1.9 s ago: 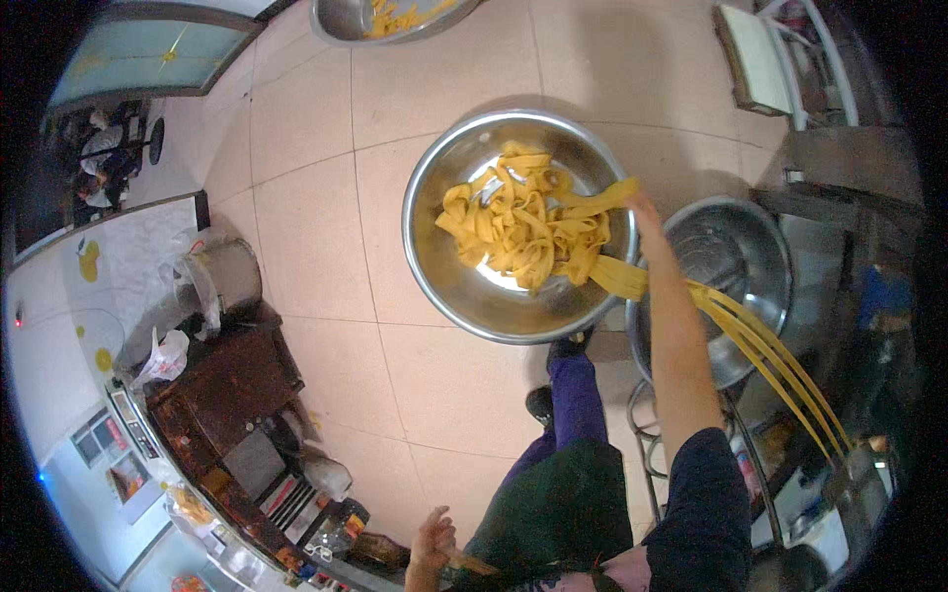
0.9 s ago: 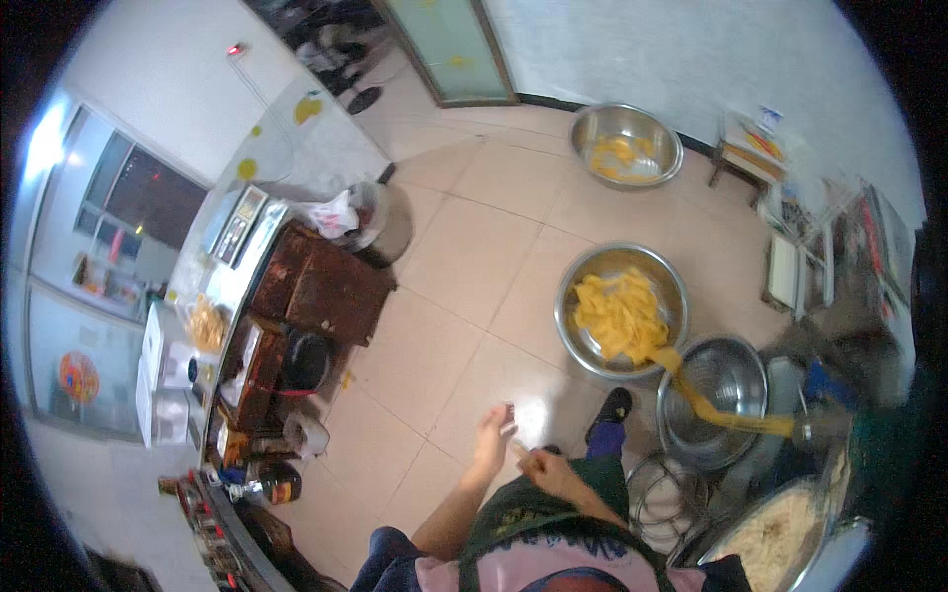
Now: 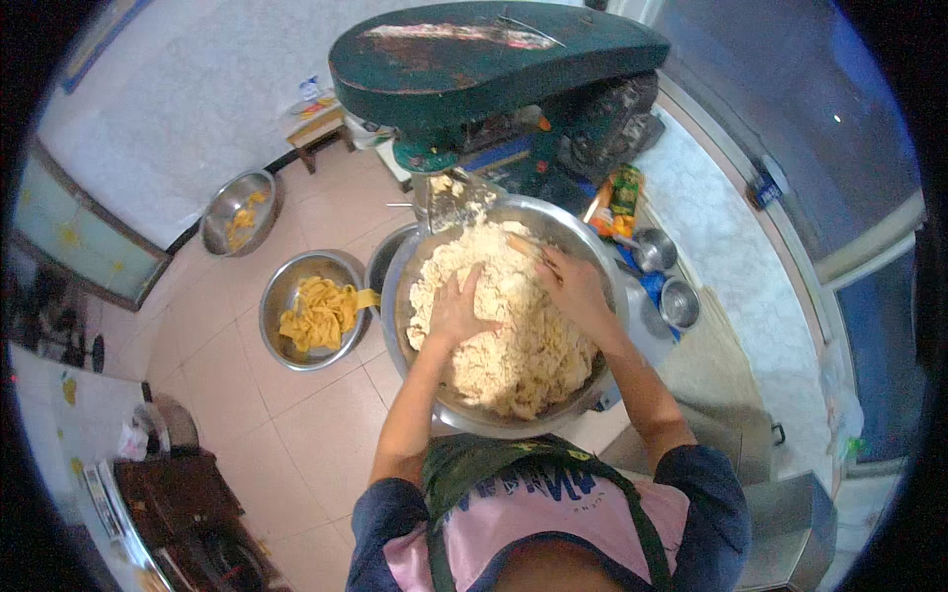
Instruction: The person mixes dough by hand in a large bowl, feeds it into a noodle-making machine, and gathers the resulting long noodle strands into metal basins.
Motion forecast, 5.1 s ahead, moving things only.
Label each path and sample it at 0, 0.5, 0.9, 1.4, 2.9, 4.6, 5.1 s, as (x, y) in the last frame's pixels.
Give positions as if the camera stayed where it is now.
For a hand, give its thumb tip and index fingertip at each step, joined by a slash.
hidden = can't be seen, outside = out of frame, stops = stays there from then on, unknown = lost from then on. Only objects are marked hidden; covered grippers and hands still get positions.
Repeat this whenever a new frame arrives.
wooden stick: (529, 250) (461, 183) (478, 180) (472, 202) (455, 188) (455, 182) (460, 172)
crumbly pale dough: (504, 321) (499, 322) (513, 303) (517, 310) (508, 309) stops
left hand: (495, 326)/(478, 266) (468, 279)/(447, 273) (484, 209)/(456, 193) (466, 226)/(455, 211) (466, 218)/(470, 216) (471, 305)/(424, 294) (466, 305)/(423, 293)
right hand: (541, 266)/(546, 246) (464, 192)/(474, 192) (491, 185)/(495, 180) (482, 208)/(479, 204) (458, 191)/(457, 190) (467, 182)/(463, 184) (464, 176)/(464, 175)

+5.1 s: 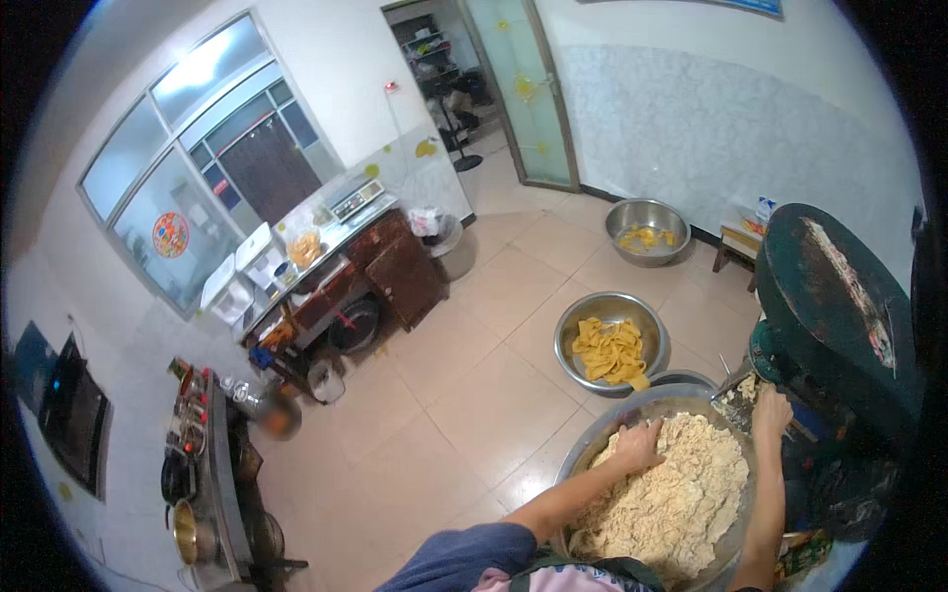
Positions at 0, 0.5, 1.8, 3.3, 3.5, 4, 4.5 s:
wooden stick: (763, 388) (744, 409) (734, 522) (766, 461) (754, 427) (748, 401) (748, 397)
left hand: (658, 461)/(654, 421) (648, 490)/(659, 460) (600, 526)/(631, 497) (741, 444)/(748, 394) (740, 435)/(740, 374) (691, 485)/(710, 448) (659, 430)/(662, 405)
right hand: (761, 393)/(762, 394) (752, 418)/(754, 418) (729, 532)/(739, 527) (763, 479)/(772, 470) (756, 440)/(762, 428) (753, 412)/(753, 412) (748, 408)/(752, 402)

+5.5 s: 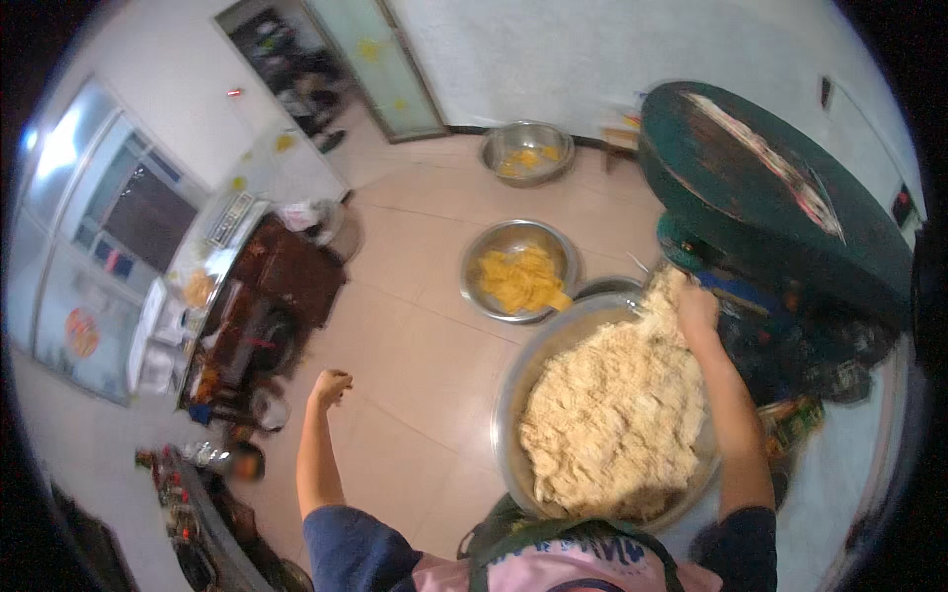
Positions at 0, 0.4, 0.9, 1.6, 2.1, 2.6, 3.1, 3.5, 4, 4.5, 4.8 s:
wooden stick: (680, 284) (681, 288) (675, 278) (683, 288) (667, 279) (677, 281) (690, 311) (694, 294) (681, 289) (665, 277) (683, 281)
left hand: (350, 378)/(350, 379) (624, 391)/(629, 368) (648, 326)/(663, 303) (682, 353)/(680, 306) (652, 377)/(663, 356) (463, 431)/(463, 421) (393, 552)/(381, 547) (527, 325)/(523, 309) (609, 414)/(620, 391) (608, 440)/(612, 366) (610, 439)/(620, 364)
right hand: (690, 301)/(689, 295) (685, 300)/(681, 294) (678, 287)/(676, 286) (688, 298)/(685, 293) (677, 290)/(676, 290) (682, 295)/(680, 273) (699, 320)/(702, 305) (698, 304)/(697, 297) (681, 301)/(679, 296) (673, 282)/(681, 286) (687, 284)/(696, 286)

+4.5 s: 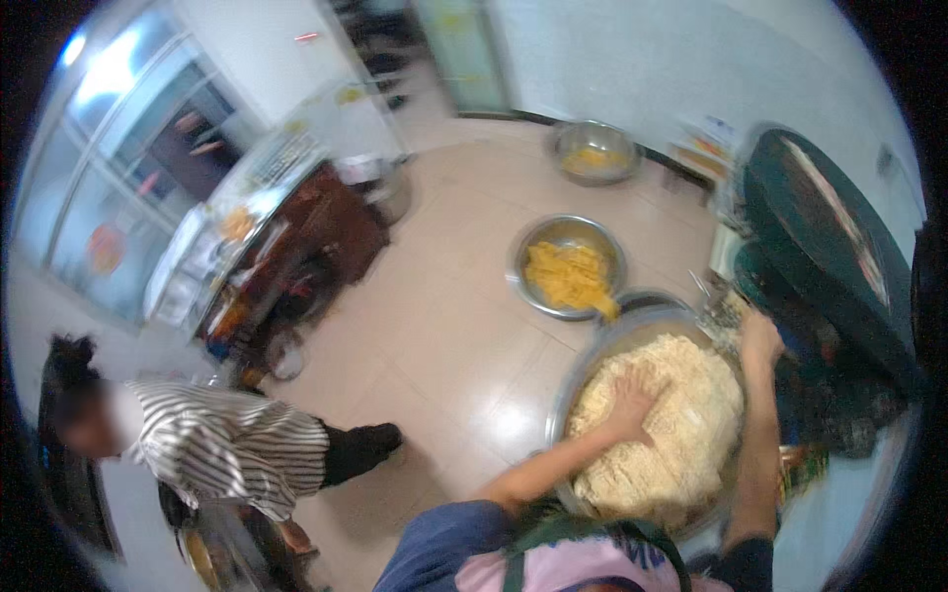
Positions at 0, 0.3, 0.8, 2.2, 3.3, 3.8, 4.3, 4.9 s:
wooden stick: (742, 308) (756, 316) (740, 443) (722, 457) (745, 311) (739, 317) (745, 311) (745, 307)
left hand: (652, 448)/(677, 378) (653, 448)/(679, 378) (651, 443)/(667, 414) (666, 420)/(667, 384) (648, 421)/(661, 405) (690, 378)/(702, 364) (722, 365)/(731, 356) (352, 378)/(351, 374)
right hand: (749, 315)/(752, 320) (760, 320)/(765, 325) (738, 451)/(745, 438) (718, 473)/(731, 456) (750, 328)/(747, 314) (745, 331)/(741, 321) (753, 336)/(751, 311) (747, 332)/(751, 313)

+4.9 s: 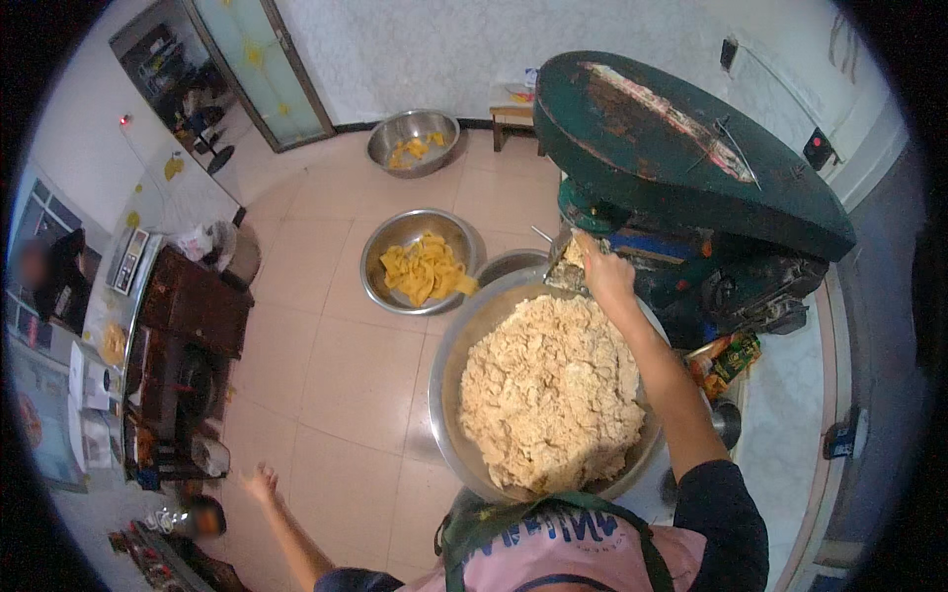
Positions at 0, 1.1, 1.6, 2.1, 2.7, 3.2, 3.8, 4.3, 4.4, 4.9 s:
wooden stick: (584, 243) (585, 250) (587, 245) (596, 248) (592, 250) (641, 364) (642, 370) (642, 368) (646, 368) (634, 370)
left hand: (257, 469)/(255, 465) (474, 427)/(473, 426) (487, 428)/(483, 426) (485, 426)/(482, 425) (517, 438)/(518, 397) (518, 379)/(541, 352) (531, 399)/(502, 353) (510, 419)/(520, 392) (522, 419)/(523, 387) (582, 308)/(588, 275)
right hand: (595, 266)/(592, 246) (598, 266)/(592, 251) (596, 259)/(590, 252) (608, 265)/(608, 266) (600, 266)/(598, 258) (641, 378)/(646, 357) (647, 387)/(648, 366) (648, 383)/(650, 363) (649, 383)/(651, 366) (641, 386)/(646, 366)

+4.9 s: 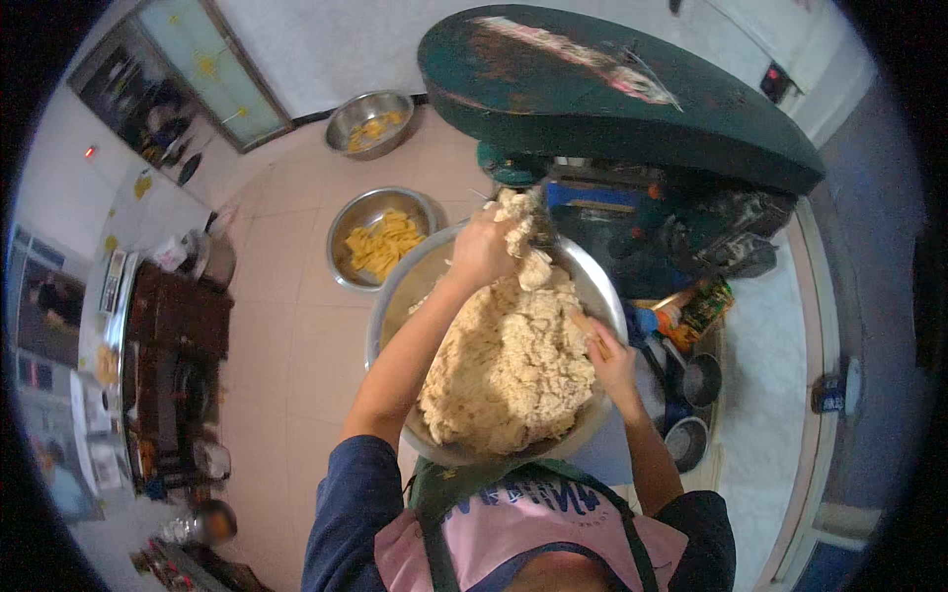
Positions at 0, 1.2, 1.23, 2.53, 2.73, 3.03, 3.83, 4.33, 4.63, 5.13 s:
wooden stick: (582, 323) (522, 222) (522, 219) (532, 200) (538, 205) (531, 207) (543, 204) (529, 194) (542, 198) (564, 202)
crumbly pale dough: (504, 360) (488, 347) (489, 347) (489, 346) (484, 347) (483, 345) (491, 346) stops
left hand: (513, 260)/(518, 226) (448, 350)/(451, 332) (439, 347)/(439, 332) (496, 301)/(498, 287) (464, 334)/(465, 327) (496, 258)/(481, 229) (438, 387)/(440, 379) (429, 376)/(434, 370) (445, 387)/(451, 376) (342, 356)/(351, 371)
right hand: (591, 340)/(595, 318) (528, 231)/(523, 219) (527, 232)/(524, 220) (539, 205)/(534, 203) (539, 219)/(539, 206) (543, 225)/(533, 207) (551, 213)/(552, 206) (535, 201)/(536, 198) (547, 206)/(549, 201) (559, 205)/(578, 206)

